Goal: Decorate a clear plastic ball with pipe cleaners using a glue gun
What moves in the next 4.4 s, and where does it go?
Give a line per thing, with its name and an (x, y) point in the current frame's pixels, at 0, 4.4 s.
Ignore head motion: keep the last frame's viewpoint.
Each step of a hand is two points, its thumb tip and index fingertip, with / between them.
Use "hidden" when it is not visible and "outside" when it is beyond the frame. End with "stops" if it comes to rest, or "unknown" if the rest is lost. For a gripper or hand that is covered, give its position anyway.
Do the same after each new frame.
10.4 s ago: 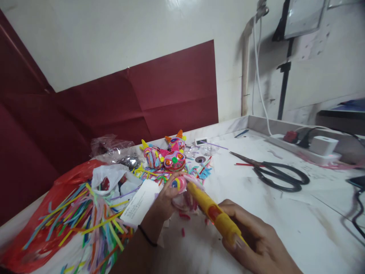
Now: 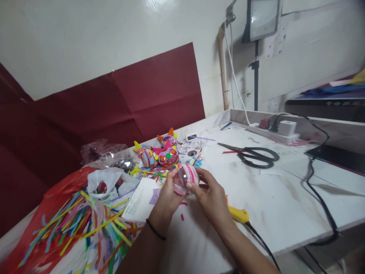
right hand: (189, 181)/(193, 169) (197, 188)/(201, 175)

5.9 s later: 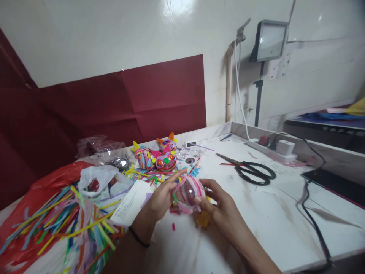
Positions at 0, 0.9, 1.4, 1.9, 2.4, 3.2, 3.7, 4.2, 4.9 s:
clear plastic ball wrapped in pink pipe cleaners: (189, 194) (186, 194) (186, 195) (186, 194) (185, 194) (185, 194) (185, 194) (182, 190) (178, 187)
left hand: (178, 184)/(185, 167) (189, 197)/(188, 176) (189, 193)/(188, 179) (188, 192)/(186, 179) (187, 191)/(185, 178) (186, 190)/(187, 178) (194, 198)/(186, 178) (185, 191)/(181, 174) (178, 180)/(175, 172)
right hand: (195, 197)/(195, 183) (192, 194)/(192, 185) (191, 194)/(192, 185) (191, 197)/(192, 184) (191, 201)/(192, 183) (190, 198)/(192, 183) (190, 197)/(192, 183) (203, 203)/(202, 186) (217, 220)/(212, 217)

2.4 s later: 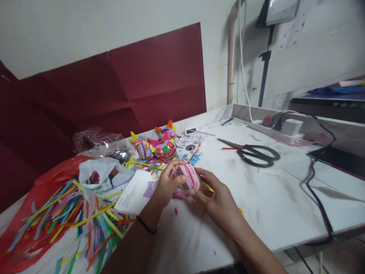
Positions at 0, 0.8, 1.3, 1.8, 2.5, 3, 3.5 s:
clear plastic ball wrapped in pink pipe cleaners: (185, 181) (185, 181) (185, 181) (182, 177) (178, 175) stops
yellow glue gun: (241, 212) (241, 212) (241, 212) (241, 212) (207, 196) (214, 205) (201, 219)
left hand: (186, 178)/(184, 166) (186, 177)/(186, 165) (193, 184)/(186, 166) (185, 178)/(180, 162) (177, 168)/(174, 160) (174, 165)/(171, 168) (178, 168)/(174, 167)
right hand: (191, 188)/(192, 170) (190, 185)/(192, 170) (190, 184)/(192, 170) (203, 189)/(202, 173) (218, 203)/(212, 200) (227, 215)/(215, 195) (215, 233)/(202, 208)

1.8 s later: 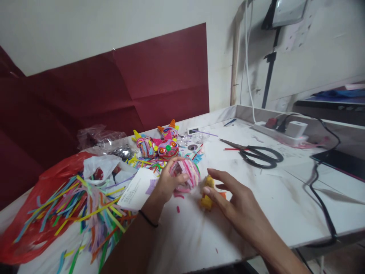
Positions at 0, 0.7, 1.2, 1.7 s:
yellow glue gun: (209, 195) (210, 195) (217, 204) (202, 216)
left hand: (188, 176)/(183, 161) (181, 167)/(177, 158) (178, 164)/(175, 166) (182, 166)/(177, 166)
right hand: (206, 187)/(205, 171) (220, 203)/(215, 200) (230, 214)/(219, 193) (219, 230)/(206, 205)

